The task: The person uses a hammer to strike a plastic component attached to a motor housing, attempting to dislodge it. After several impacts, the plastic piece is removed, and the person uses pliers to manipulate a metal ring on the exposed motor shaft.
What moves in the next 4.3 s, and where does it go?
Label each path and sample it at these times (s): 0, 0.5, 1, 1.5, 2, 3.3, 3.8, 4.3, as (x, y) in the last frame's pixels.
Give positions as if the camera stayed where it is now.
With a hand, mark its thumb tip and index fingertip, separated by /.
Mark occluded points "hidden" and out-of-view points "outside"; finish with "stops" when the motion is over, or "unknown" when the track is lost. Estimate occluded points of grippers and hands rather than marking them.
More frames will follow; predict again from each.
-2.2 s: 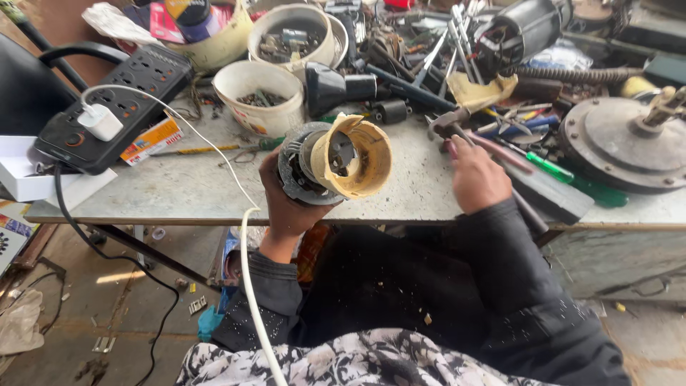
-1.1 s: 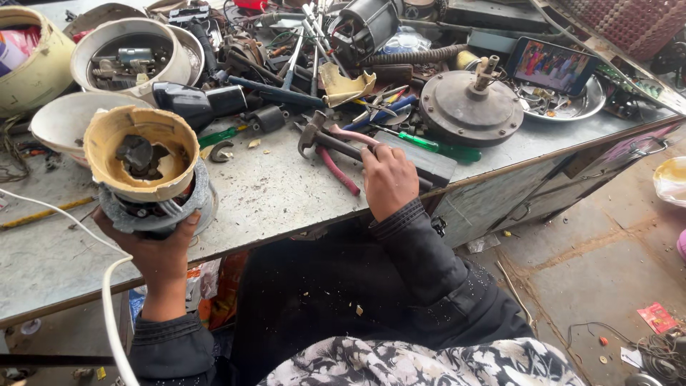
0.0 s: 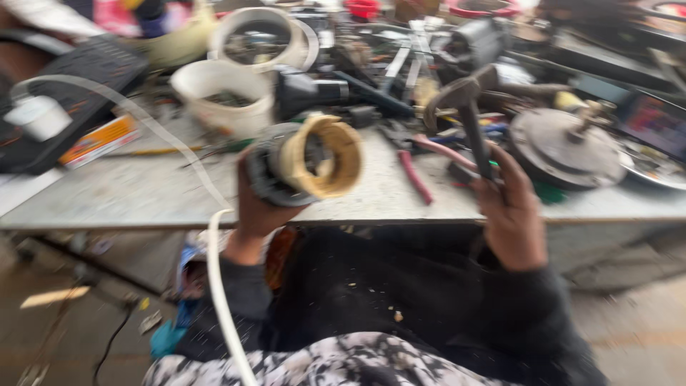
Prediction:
cream plastic cup-shaped part: (325, 157) (324, 134) (311, 126) (311, 131) (314, 136) (302, 129) (297, 128) (305, 151)
metal hammer: (474, 129) (382, 141) (386, 141) (413, 124) (435, 170) (412, 118) (417, 127) (390, 158)
left hand: (316, 198)/(265, 146) (314, 191)/(262, 139) (310, 190)/(260, 141) (306, 188)/(257, 137) (305, 191)/(258, 137) (296, 189)/(247, 136) (292, 189)/(247, 135) (303, 202)/(250, 148)
right hand: (476, 184)/(489, 146) (438, 184)/(406, 150) (422, 185)/(415, 149) (440, 188)/(444, 146) (459, 230)/(465, 179) (455, 186)/(458, 143) (423, 193)/(424, 144) (405, 173)/(390, 151)

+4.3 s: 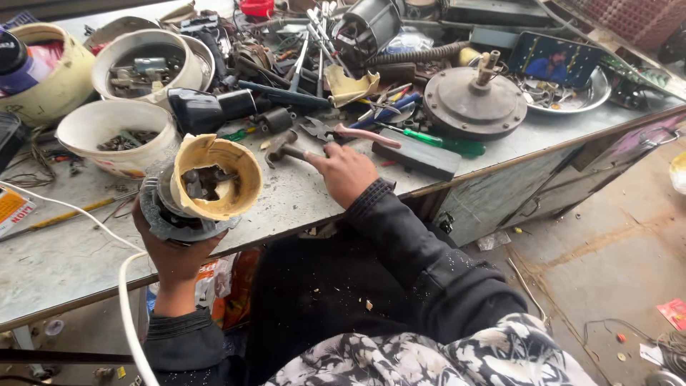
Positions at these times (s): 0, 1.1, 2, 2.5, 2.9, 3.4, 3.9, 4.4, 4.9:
grey electric motor: (180, 211) (193, 216) (229, 196) (240, 192) stops
cream plastic cup-shaped part: (214, 177) (236, 187) (350, 161) (393, 175) (394, 189) (356, 330) hidden hidden hidden
metal hammer: (305, 158) (312, 175) stops
left hand: (229, 229)/(151, 192) (245, 234)/(170, 185) (260, 220)/(195, 183) (265, 211)/(206, 180) (263, 207)/(205, 177) (268, 210)/(208, 182) (267, 211)/(206, 183) (268, 212)/(207, 183) (264, 214)/(202, 187)
right hand: (326, 168)/(305, 150) (241, 239)/(266, 129) (352, 187)/(399, 126) (397, 197)/(425, 149) (399, 218)/(417, 158) (368, 338)/(330, 314) (294, 231)/(288, 215) (336, 249)/(337, 240) (337, 250)/(331, 243)

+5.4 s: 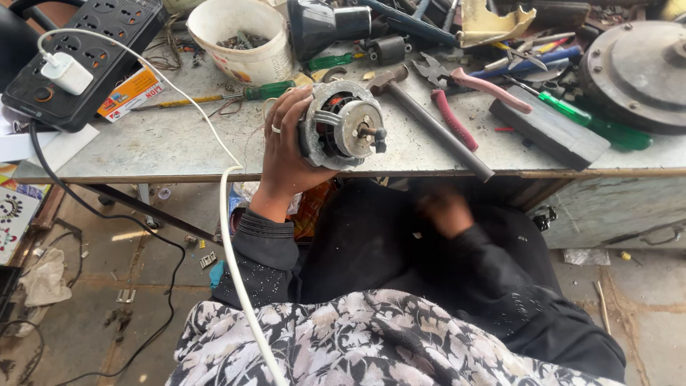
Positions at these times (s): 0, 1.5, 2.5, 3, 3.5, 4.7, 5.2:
grey electric motor: (340, 125) (341, 108) (362, 99) (363, 98) (368, 98) (362, 98) (366, 110)
metal hammer: (432, 123) (426, 116) (548, 109) (508, 105) (462, 127) (470, 166) (475, 152)
left hand: (353, 156)/(311, 100) (364, 141)/(328, 81) (365, 142)/(357, 62) (367, 142)/(362, 63) (367, 139)/(365, 63) (367, 142)/(356, 58) (393, 146)/(360, 78)
right hand: (414, 205)/(414, 197) (439, 136)/(440, 105) (500, 174)/(510, 134) (500, 164)/(511, 127) (481, 180)/(489, 149) (479, 211)/(492, 164) (480, 200)/(493, 154)

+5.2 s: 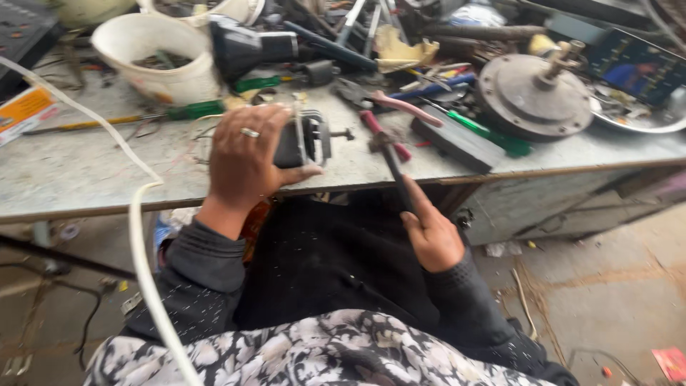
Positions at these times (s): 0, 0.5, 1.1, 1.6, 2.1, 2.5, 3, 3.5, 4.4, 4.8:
grey electric motor: (292, 139) (268, 119) (268, 119) (279, 125) (281, 130) (280, 127) (280, 133) (282, 133) (281, 132) (284, 142)
metal hammer: (394, 172) (395, 171) (391, 172) (390, 177) (407, 127) (363, 158) (360, 172) (420, 110) (384, 132) (369, 160)
left hand: (321, 171)/(283, 110) (350, 145)/(337, 102) (346, 107)/(340, 93) (277, 81)/(264, 99) (286, 75)/(279, 108) (284, 73)/(278, 101) (283, 72)/(279, 95) (283, 75)/(278, 103) stops
right hand: (404, 214)/(409, 173) (398, 216)/(402, 173) (398, 219)/(403, 176) (404, 217)/(411, 175) (435, 197)/(444, 148) (402, 208)/(400, 162) (392, 201)/(394, 168) (432, 178)/(442, 139) (431, 196)/(425, 157) (401, 191)/(407, 148)

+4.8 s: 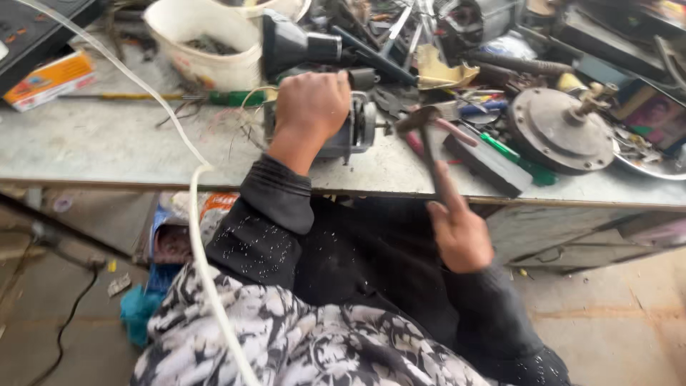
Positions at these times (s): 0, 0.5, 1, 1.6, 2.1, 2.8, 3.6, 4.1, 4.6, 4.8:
grey electric motor: (334, 127) (332, 127) (332, 133) (334, 137) (334, 138) (331, 136) (331, 137) (327, 144) (326, 137) (319, 139)
metal hammer: (431, 159) (522, 108) (370, 103) (384, 132) stops
pink-handled pliers: (420, 127) (420, 127) (420, 127) (420, 127) (420, 127) (416, 113) (463, 98) (382, 228) (394, 223) (396, 211)
left hand: (343, 60)/(329, 87) (342, 73)/(326, 98) (331, 93)/(329, 97) (334, 96)/(333, 102) (333, 97)/(335, 102) (329, 97)/(328, 102) (333, 97)/(332, 101) (328, 102)/(330, 104) (324, 104)/(329, 102) (321, 107)/(327, 104)
right hand: (440, 195)/(456, 153) (491, 186)/(525, 135) (389, 128)/(376, 110) (394, 188)/(397, 164) (384, 171)/(381, 149) (415, 137)/(417, 118) (496, 124)/(501, 99) (383, 241)/(379, 233) (393, 246)/(376, 234) (399, 233)/(375, 226)

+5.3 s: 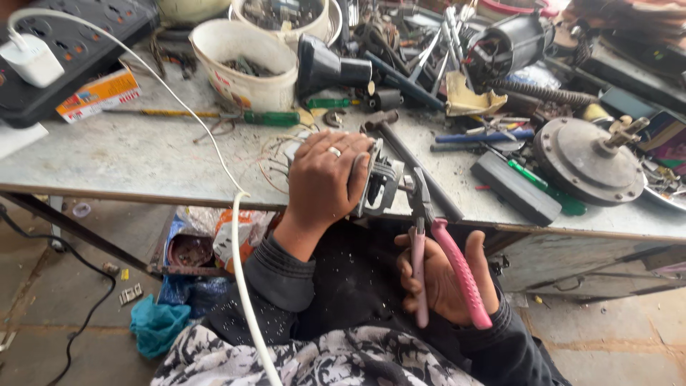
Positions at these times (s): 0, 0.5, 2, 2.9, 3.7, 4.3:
pink-handled pliers: (430, 226) (427, 226) (415, 235) (426, 230) (415, 249) (417, 248)
left hand: (364, 153)/(369, 140) (382, 154)/(367, 141) (398, 141)/(378, 147) (395, 135)/(377, 152) (398, 136)/(381, 151) (394, 139)/(379, 145)
right hand: (481, 233)/(399, 238) (438, 255)/(397, 239) (406, 258)/(414, 228) (425, 244)/(446, 221) (404, 274)/(398, 250) (415, 277)/(386, 250)

